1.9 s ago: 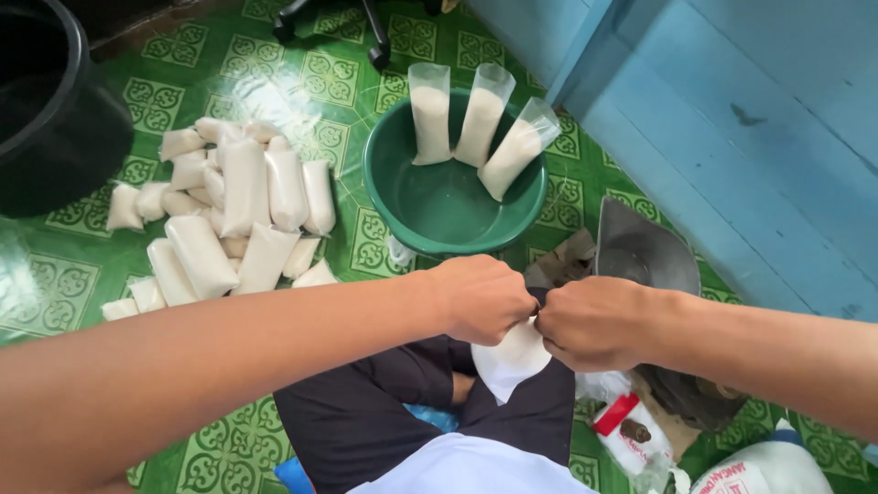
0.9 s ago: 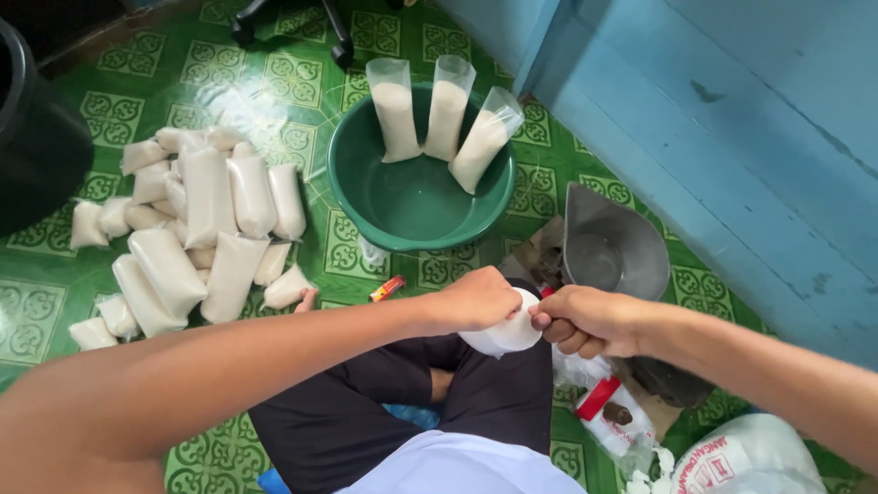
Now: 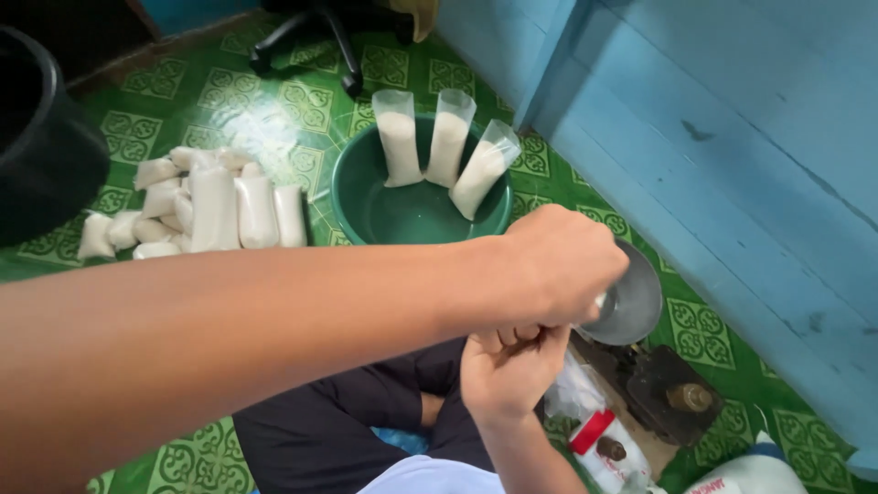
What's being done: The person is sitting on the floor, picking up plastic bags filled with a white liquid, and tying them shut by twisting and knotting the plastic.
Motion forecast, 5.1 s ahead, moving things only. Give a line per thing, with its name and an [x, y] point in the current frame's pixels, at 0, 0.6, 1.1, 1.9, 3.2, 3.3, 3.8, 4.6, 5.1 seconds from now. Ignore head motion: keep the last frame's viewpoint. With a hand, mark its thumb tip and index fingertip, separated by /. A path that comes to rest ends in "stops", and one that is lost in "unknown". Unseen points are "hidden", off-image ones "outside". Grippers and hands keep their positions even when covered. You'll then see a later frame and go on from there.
white filled plastic bag: [595, 302] [497, 429] [525, 323] [536, 339] [532, 334] [532, 334] [531, 343] stops
left hand: [576, 306]/[568, 287] [525, 380]/[492, 365] [522, 298]/[501, 312] [532, 332]/[521, 345] [536, 329]/[530, 345] [536, 329]/[530, 344] [531, 326]/[526, 345] [531, 335]/[534, 340] [534, 334]/[525, 330]
right hand: [553, 305]/[546, 331] [557, 313]/[571, 334] [558, 307]/[576, 318] [552, 332]/[561, 356] [546, 332]/[536, 349] [546, 331]/[536, 347] [559, 331]/[554, 358] [554, 335]/[549, 318] [542, 331]/[549, 331]

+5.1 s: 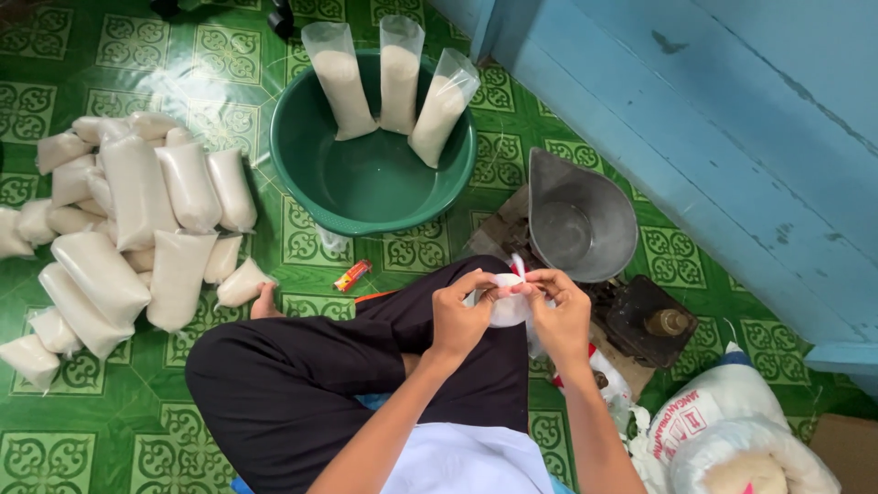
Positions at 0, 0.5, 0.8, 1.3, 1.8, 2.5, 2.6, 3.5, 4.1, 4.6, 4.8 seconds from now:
white filled plastic bag: [508, 302] [508, 300] [508, 300] [509, 300] [514, 304] [514, 303] [512, 303] [509, 307] [509, 324] [524, 314] [528, 312]
left hand: [510, 289]/[500, 286] [501, 280]/[518, 268] [511, 284]/[498, 244] [505, 286]/[496, 255] [518, 289]/[508, 276] [522, 296]/[518, 287] [521, 297]/[515, 287] [498, 277]/[494, 287] [514, 324]/[514, 306] [527, 296]/[524, 301] [546, 292]/[532, 291]
right hand: [518, 284]/[525, 282] [515, 288]/[511, 284] [511, 287]/[511, 285] [515, 284]/[512, 289] [530, 284]/[528, 292] [528, 286]/[533, 302] [527, 285]/[530, 300] [526, 304]/[531, 314] [532, 314]/[533, 325] [540, 315]/[546, 316] [552, 299]/[551, 306]

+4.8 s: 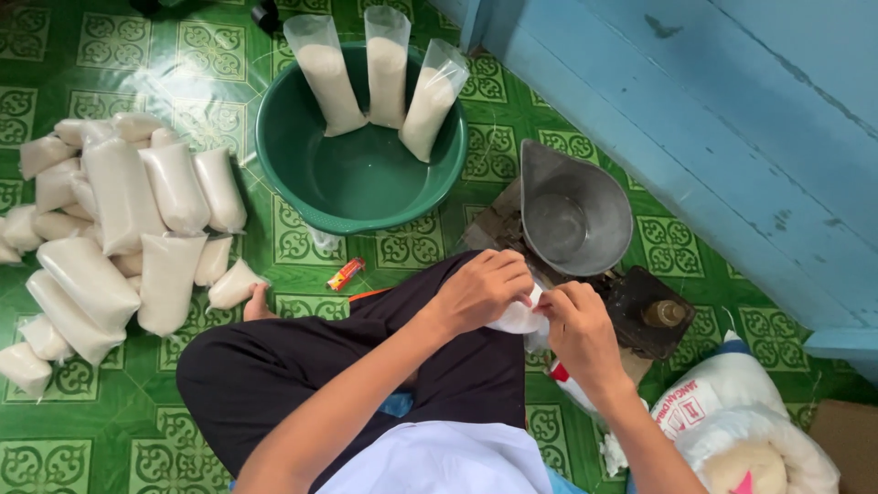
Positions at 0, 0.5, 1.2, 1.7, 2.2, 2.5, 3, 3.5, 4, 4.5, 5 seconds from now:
white filled plastic bag: [519, 310] [513, 300] [510, 297] [516, 301] [520, 299] [526, 293] [521, 294] [523, 299] stops
left hand: [537, 289]/[522, 288] [519, 294]/[508, 290] [525, 283]/[511, 284] [521, 283]/[527, 277] [529, 294]/[520, 289] [525, 274]/[525, 283] [518, 271]/[509, 280] [529, 278]/[518, 286] [539, 288]/[520, 286] [529, 290]/[526, 287] [538, 293]/[525, 265]
right hand: [544, 296]/[542, 302] [535, 282]/[536, 297] [534, 294]/[539, 301] [545, 314]/[540, 307] [550, 287]/[544, 291] [547, 276]/[548, 286] [534, 296]/[542, 306] [547, 287]/[539, 308] [535, 303]/[533, 294] [539, 291]/[545, 281] [540, 290]/[540, 287]

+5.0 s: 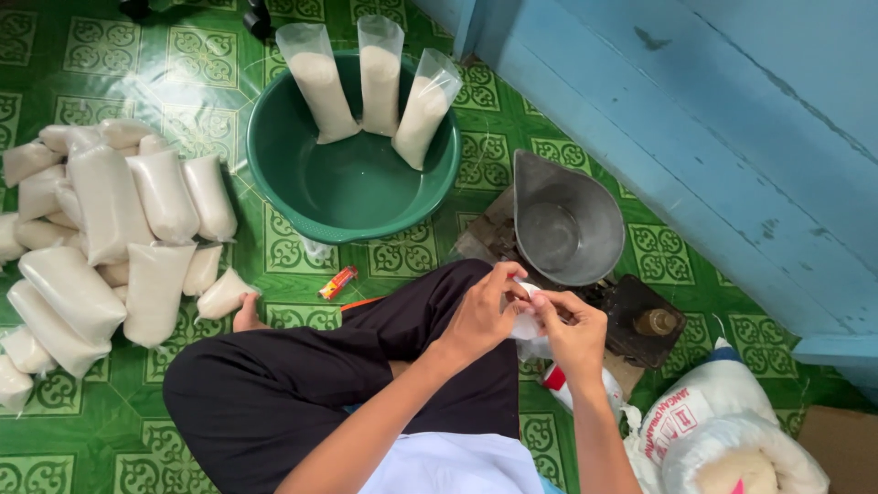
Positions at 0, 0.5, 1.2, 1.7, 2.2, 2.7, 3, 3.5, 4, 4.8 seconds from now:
left hand: [537, 305]/[524, 278] [531, 299]/[528, 270] [529, 299]/[534, 299] [525, 302]/[518, 298] [513, 289]/[498, 292] [520, 298]/[519, 288] [520, 296]/[516, 295] [519, 287]/[519, 290] [521, 294]/[515, 289] [533, 340]/[498, 277]

